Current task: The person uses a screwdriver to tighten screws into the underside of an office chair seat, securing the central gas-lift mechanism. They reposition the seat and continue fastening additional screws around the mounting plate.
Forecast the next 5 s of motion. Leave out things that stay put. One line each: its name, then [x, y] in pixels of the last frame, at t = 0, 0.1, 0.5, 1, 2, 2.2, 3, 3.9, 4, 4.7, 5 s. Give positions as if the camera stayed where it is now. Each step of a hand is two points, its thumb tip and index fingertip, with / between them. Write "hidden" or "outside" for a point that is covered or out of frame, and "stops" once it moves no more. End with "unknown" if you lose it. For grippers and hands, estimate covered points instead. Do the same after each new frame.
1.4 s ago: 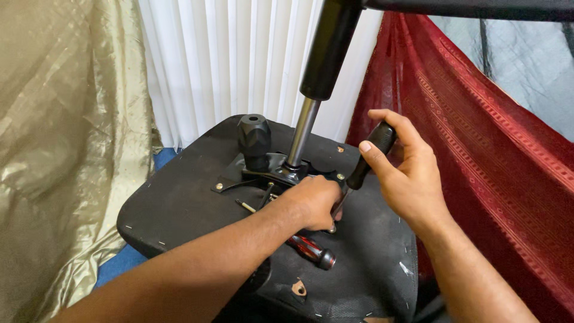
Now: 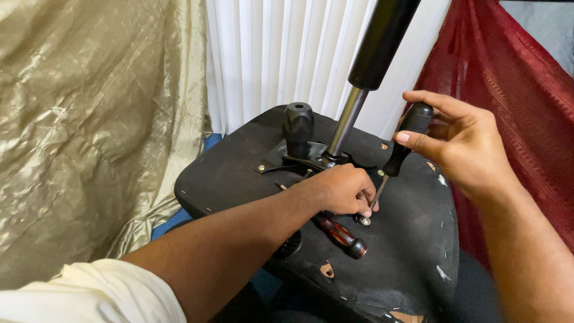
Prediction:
black-handled screwdriver: [397, 156] [398, 158] [405, 162] [430, 171] [419, 183] [425, 180] [434, 180] [422, 168] [425, 169] [411, 169] [409, 165]
left hand: [367, 216]/[374, 208] [367, 217]/[373, 209] [366, 224]/[374, 212] [367, 252]/[367, 233] [389, 221]/[389, 194] [379, 227]/[385, 205] [374, 223]/[379, 202] [374, 225]/[378, 200] [375, 226]/[379, 200] [380, 228]/[376, 186] [378, 226]/[374, 188]
right hand: [398, 138]/[403, 96] [399, 140]/[402, 99] [408, 146]/[414, 107] [438, 153]/[454, 118] [423, 169]/[443, 128] [445, 155]/[456, 109] [453, 143]/[465, 124] [436, 144]/[439, 109] [428, 139]/[442, 112] [402, 133]/[423, 109] [419, 141]/[419, 98]

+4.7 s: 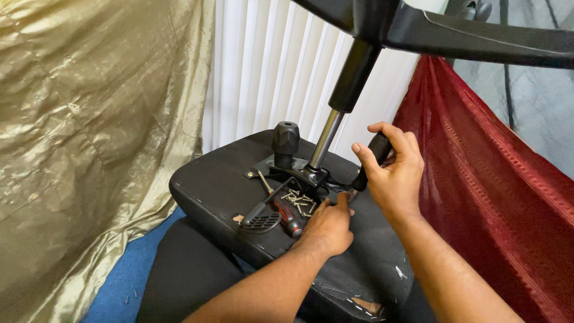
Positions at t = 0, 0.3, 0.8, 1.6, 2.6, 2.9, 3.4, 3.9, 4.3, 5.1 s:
black-handled screwdriver: [364, 175] [363, 172] [371, 171] [371, 173] [371, 169] [368, 174] [375, 175] [377, 176] [372, 177] [369, 177]
left hand: [345, 232]/[343, 198] [343, 231]/[341, 200] [340, 228]/[344, 208] [340, 233]/[344, 210] [338, 230]/[345, 212] [338, 231]/[345, 214] [339, 233]/[347, 216] [343, 234]/[348, 217] [341, 234]/[349, 214] [340, 235]/[347, 212]
right hand: [358, 147]/[372, 131] [370, 154]/[370, 123] [385, 152]/[379, 127] [387, 148]/[381, 130] [386, 139]/[376, 124] [371, 147]/[374, 135] [379, 147]/[391, 132] [390, 141]/[399, 127] [388, 139]/[388, 126] [380, 145]/[384, 127]

